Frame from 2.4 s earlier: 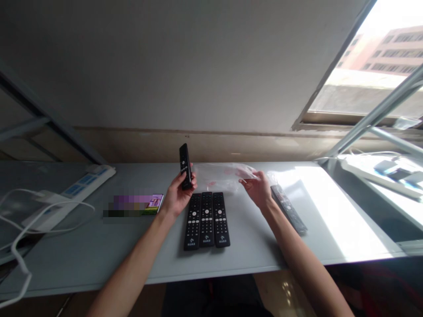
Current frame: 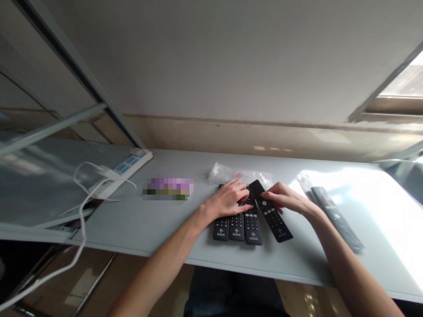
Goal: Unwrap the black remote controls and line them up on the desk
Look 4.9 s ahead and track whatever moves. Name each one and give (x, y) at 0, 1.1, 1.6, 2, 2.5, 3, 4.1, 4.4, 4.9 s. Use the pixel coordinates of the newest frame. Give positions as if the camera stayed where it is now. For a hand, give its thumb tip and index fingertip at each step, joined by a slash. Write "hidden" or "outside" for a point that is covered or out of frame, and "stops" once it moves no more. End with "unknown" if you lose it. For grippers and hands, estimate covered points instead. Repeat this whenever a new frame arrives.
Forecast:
black remote control: (270, 210) (264, 216) (263, 217) (260, 216) (264, 217) stops
left hand: (251, 208)/(243, 205) (250, 207)/(245, 200) (250, 202)/(239, 202) (249, 198)/(243, 201) (248, 195)/(241, 201) (241, 190)/(232, 198) (243, 189)/(233, 198) stops
right hand: (259, 194)/(277, 209) (262, 205)/(275, 222) (259, 206)/(275, 223) (255, 205)/(272, 221) (258, 206)/(276, 221) (257, 202)/(275, 213) stops

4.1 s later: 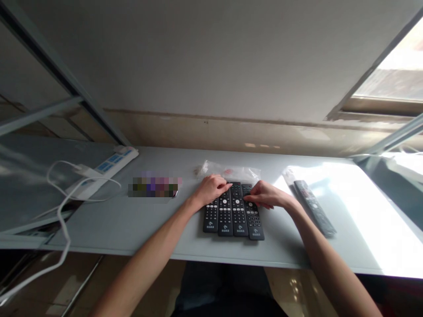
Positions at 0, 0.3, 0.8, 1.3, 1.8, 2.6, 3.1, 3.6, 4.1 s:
black remote control: (314, 207) (314, 207) (314, 207) (314, 207) (314, 207) (314, 207) (310, 202) (262, 172) (236, 167)
clear plastic wrapper: (310, 202) (310, 202) (310, 202) (310, 202) (310, 202) (310, 202) (305, 194) (254, 167) (231, 168)
left hand: (231, 185)/(221, 194) (231, 184)/(221, 193) (231, 184)/(221, 194) (229, 181)/(222, 192) (231, 183)/(227, 190) (230, 185)/(225, 192) (229, 184)/(223, 193) (231, 176)/(231, 174) (219, 166)/(221, 162)
right hand: (243, 199)/(260, 206) (243, 199)/(260, 207) (243, 199)/(261, 206) (242, 184)/(253, 197) (235, 182)/(227, 176) (245, 173)/(238, 165) (301, 195)/(312, 183) (261, 180)/(263, 165) (259, 165)/(257, 164)

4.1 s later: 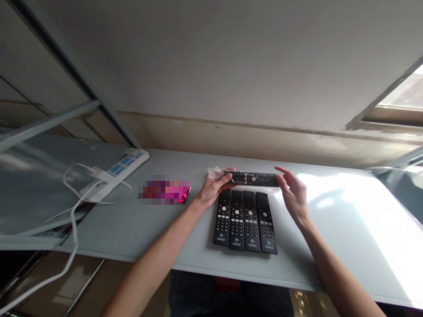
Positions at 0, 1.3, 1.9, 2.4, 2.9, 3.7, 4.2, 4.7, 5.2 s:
black remote control: (251, 179) (247, 176) (219, 153) (219, 156) (217, 160) (235, 165) (266, 187) (280, 226) (273, 228)
clear plastic wrapper: (246, 179) (284, 176) (259, 176) (251, 181) (244, 183) stops
left hand: (233, 175)/(234, 170) (230, 173)/(230, 172) (218, 166)/(217, 161) (224, 169)/(221, 166) (223, 170)/(219, 168) (235, 175)/(235, 171) (248, 196)/(252, 190) (262, 238)/(272, 217) (253, 237)/(266, 217)
right hand: (274, 176)/(271, 173) (302, 174)/(298, 172) (291, 172)/(289, 174) (270, 175)/(276, 186) (273, 179)/(271, 175) (259, 181)/(254, 177) (277, 175)/(276, 185) (277, 205)/(283, 221) (271, 208)/(279, 229)

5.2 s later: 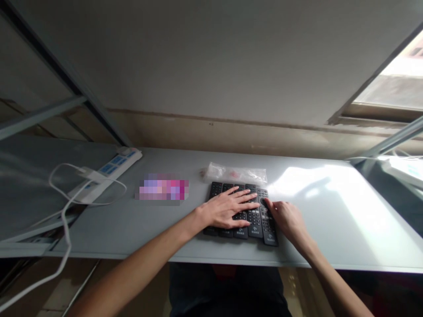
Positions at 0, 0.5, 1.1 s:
black remote control: (267, 217) (258, 216) (259, 216)
left hand: (249, 226)/(261, 207) (243, 220)/(251, 204) (211, 176)/(214, 183)
right hand: (265, 199)/(273, 218) (255, 196)/(269, 212) (261, 179)/(262, 187)

